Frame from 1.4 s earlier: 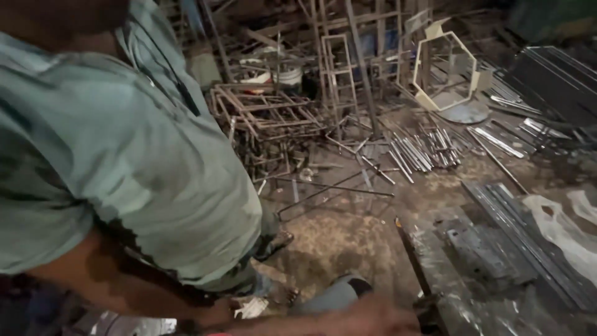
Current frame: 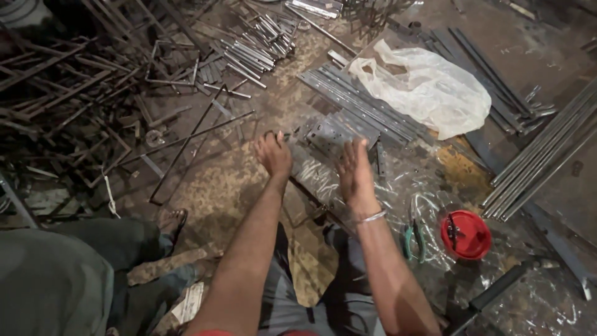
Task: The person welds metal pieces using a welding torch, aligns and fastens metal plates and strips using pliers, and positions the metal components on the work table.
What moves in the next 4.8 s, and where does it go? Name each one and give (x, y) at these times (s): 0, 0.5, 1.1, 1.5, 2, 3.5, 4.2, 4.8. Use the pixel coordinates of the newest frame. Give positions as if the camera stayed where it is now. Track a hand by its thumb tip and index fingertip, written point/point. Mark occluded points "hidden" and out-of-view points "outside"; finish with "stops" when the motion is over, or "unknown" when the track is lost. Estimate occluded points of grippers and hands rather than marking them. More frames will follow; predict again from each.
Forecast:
left hand: (281, 134)/(274, 134) (282, 133)/(275, 134) (286, 132)/(280, 131) (282, 126)/(275, 129) (287, 131)/(281, 133) (294, 134)/(286, 137) stops
right hand: (364, 143)/(355, 141) (368, 143)/(360, 139) (368, 198)/(384, 190) (362, 194)/(375, 186) (367, 198)/(378, 193) (370, 210)/(379, 203) stops

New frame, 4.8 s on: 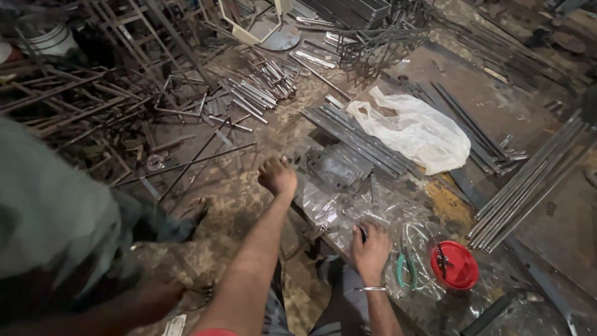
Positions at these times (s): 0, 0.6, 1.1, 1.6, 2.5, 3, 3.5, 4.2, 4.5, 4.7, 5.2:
left hand: (285, 159)/(277, 160) (286, 158)/(278, 160) (286, 161)/(274, 163) (289, 158)/(280, 160) (287, 158)/(280, 160) (289, 159)/(282, 160) (287, 158)/(279, 159) (286, 158)/(280, 160) (286, 157)/(280, 159) (287, 157)/(280, 159) (294, 111)/(293, 111)
right hand: (355, 228)/(363, 223) (356, 228)/(365, 222) (372, 217)/(385, 213) (385, 208)/(390, 214) (387, 234)/(407, 218) (383, 232)/(405, 214) (383, 232)/(408, 215) (380, 233)/(403, 217) (379, 233)/(403, 217) (379, 235)/(403, 220) (371, 234)/(393, 219)

